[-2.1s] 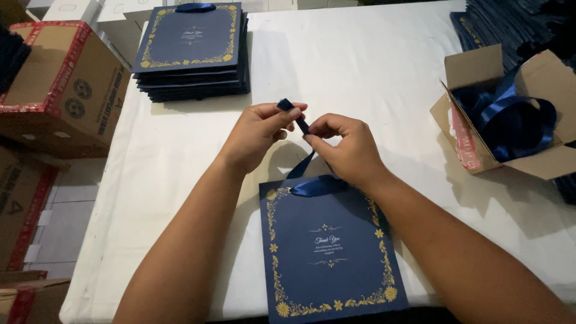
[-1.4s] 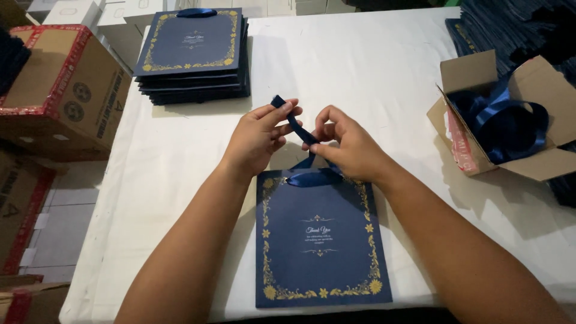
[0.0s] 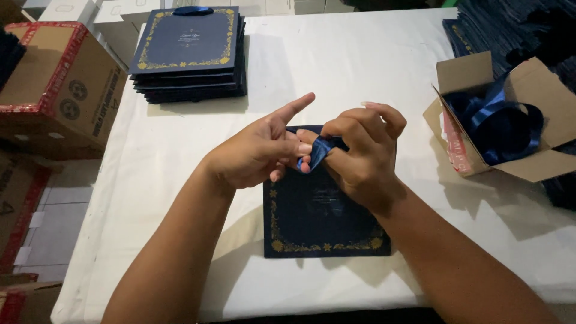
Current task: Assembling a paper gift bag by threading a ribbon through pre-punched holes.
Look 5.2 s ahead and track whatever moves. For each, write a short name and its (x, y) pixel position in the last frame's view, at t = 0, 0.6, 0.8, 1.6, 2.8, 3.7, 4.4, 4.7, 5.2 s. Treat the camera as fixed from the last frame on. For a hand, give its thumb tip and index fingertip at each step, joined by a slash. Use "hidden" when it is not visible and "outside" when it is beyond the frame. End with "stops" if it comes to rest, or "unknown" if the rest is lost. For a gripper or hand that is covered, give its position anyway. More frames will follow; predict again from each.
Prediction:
navy paper gift bag with gold border: (328, 196) (298, 204) (299, 207) (299, 207) (304, 210) (307, 219) stops
navy satin ribbon: (317, 151) (298, 145) (300, 142) (305, 143) (303, 140) (306, 146) (310, 139) (309, 137) (314, 138)
left hand: (306, 150)/(310, 100) (295, 151)/(283, 82) (298, 146)/(276, 80) (295, 140)/(292, 83) (297, 123)/(296, 104) (300, 125)/(305, 125) (303, 125)/(305, 122) (301, 122)/(303, 118) (307, 122)/(307, 119)
right hand: (312, 137)/(320, 151) (305, 145)/(312, 149) (308, 144)/(313, 149) (312, 145)/(310, 144) (311, 126)/(312, 129) (311, 130)/(303, 125) (318, 133)/(311, 137) (315, 127)/(307, 134) (319, 132)/(313, 133)

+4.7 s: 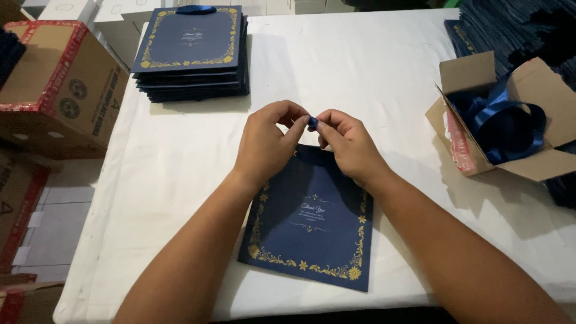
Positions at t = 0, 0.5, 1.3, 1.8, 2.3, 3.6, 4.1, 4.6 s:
navy satin ribbon: (312, 135) (318, 136) (311, 131) (320, 122) (326, 142) stops
left hand: (305, 120)/(307, 116) (311, 120)/(311, 117) (301, 114)/(304, 114) (328, 136)/(329, 123) (320, 134)/(322, 131) (324, 131)/(329, 136) (325, 135)/(329, 141) (323, 130)/(327, 137)
right hand: (319, 126)/(310, 132) (322, 130)/(316, 131) (315, 126)/(308, 138) (320, 118)/(317, 119) (322, 117)/(324, 111) (325, 120)/(326, 122) (327, 120)/(329, 116) (336, 106)/(334, 105)

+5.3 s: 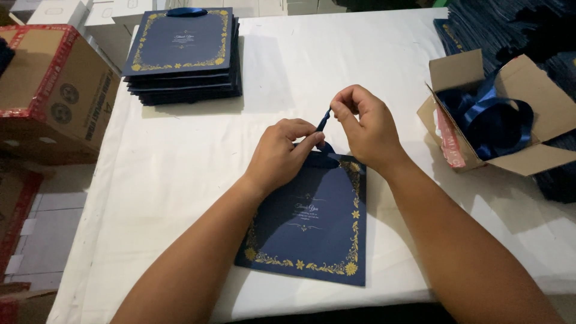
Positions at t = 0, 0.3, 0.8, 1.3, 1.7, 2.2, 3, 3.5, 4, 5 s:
navy paper gift bag with gold border: (304, 215) (304, 215) (304, 215) (304, 215) (315, 207) (376, 192) (369, 192) (372, 197) (372, 195) (337, 204)
navy satin ribbon: (323, 144) (324, 146) (325, 146) (322, 140) (332, 114) (451, 174) (338, 255) (338, 255) (338, 255) hidden
left hand: (320, 132)/(325, 140) (320, 134)/(324, 140) (321, 135)/(326, 142) (315, 124)/(316, 127) (324, 135)/(308, 108) (359, 199)/(344, 197) (352, 250)/(323, 209) (346, 248)/(318, 215) (342, 223)/(330, 187) (166, 127)/(151, 68)
right hand: (336, 101)/(332, 109) (321, 122)/(325, 104) (327, 125)/(327, 121) (311, 128)/(314, 106) (346, 84)/(341, 76) (471, 136)/(539, 138) (339, 245)/(359, 207) (370, 302)/(376, 212) (411, 319)/(401, 216) (376, 250)/(355, 213)

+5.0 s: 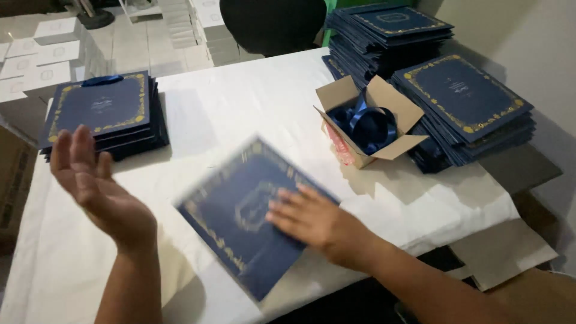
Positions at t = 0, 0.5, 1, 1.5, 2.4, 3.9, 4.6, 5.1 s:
navy satin ribbon: hidden (360, 118) (350, 98) (291, 188) (324, 187) (312, 173) (316, 180) (318, 181)
left hand: (76, 183)/(56, 138) (276, 209)/(274, 175) (267, 204)/(239, 142) (250, 201)/(258, 180) (253, 187)/(252, 189) (228, 173)/(227, 162) (243, 178)/(245, 174) (242, 178)/(243, 174)
right hand: (291, 244)/(270, 219) (367, 114)/(365, 110) (350, 20)/(341, 28) (310, 190)/(307, 188) (298, 238)/(287, 200) (252, 169)/(249, 174) (252, 177)/(248, 179) (251, 178)/(247, 182)

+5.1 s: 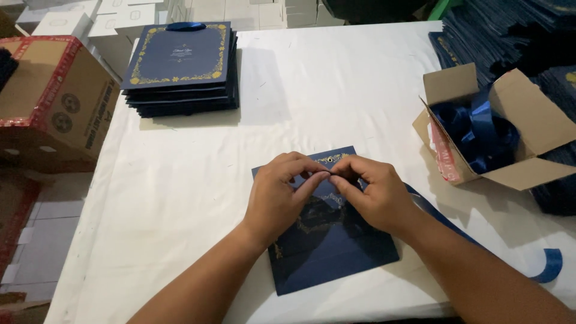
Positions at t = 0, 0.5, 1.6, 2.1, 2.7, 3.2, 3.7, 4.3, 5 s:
navy paper gift bag with gold border: (324, 220) (324, 220) (324, 220) (324, 220) (324, 220) (324, 220) (324, 220) (321, 232) (325, 247)
navy satin ribbon: (421, 202) (426, 206) (424, 208) (429, 205) (431, 205) (430, 206) (435, 207) (450, 206) (441, 202)
left hand: (325, 173)/(326, 169) (319, 164)/(324, 156) (320, 180)/(328, 178) (323, 189)/(331, 187) (315, 173)/(326, 171) (324, 178)/(328, 184) (324, 162)/(326, 169) (314, 174)/(307, 162) (311, 181)/(328, 181)
right hand: (333, 175)/(327, 178) (342, 170)/(336, 175) (339, 183)/(330, 183) (332, 181)/(328, 190) (334, 181)/(332, 184) (331, 179)/(328, 176) (339, 172)/(334, 172) (334, 175)/(336, 173) (330, 183)/(336, 187)

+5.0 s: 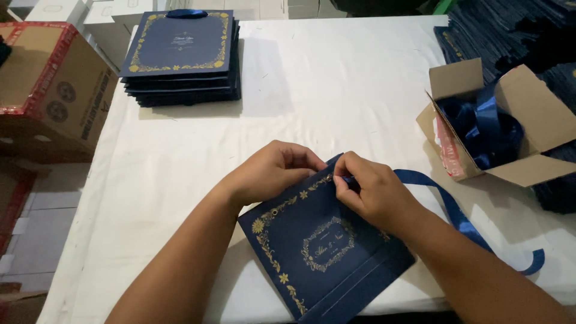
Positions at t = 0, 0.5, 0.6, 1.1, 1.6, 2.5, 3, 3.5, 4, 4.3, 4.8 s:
navy paper gift bag with gold border: (328, 241) (331, 246) (330, 245) (338, 246) (329, 243) (339, 259) stops
navy satin ribbon: (445, 198) (445, 198) (444, 198) (433, 181) (342, 175) (350, 180) (336, 162) (268, 144) (276, 180) (330, 194) (335, 193)
left hand: (315, 175)/(331, 175) (324, 184)/(331, 177) (324, 185)/(330, 177) (316, 175)/(329, 164) (279, 136)/(287, 119) (355, 193)/(350, 172) (332, 158)/(337, 147) (189, 85)/(196, 78) (241, 93)/(244, 83) (349, 175)/(345, 162) (345, 171)/(338, 168)
right hand: (333, 178)/(340, 182) (329, 181)/(334, 184) (330, 183)/(336, 186) (323, 196)/(333, 148) (322, 196)/(337, 159) (361, 161)/(351, 159) (364, 167)/(363, 164) (319, 197)/(314, 158) (369, 151)/(348, 171) (342, 183)/(336, 150) (345, 173)/(345, 150)

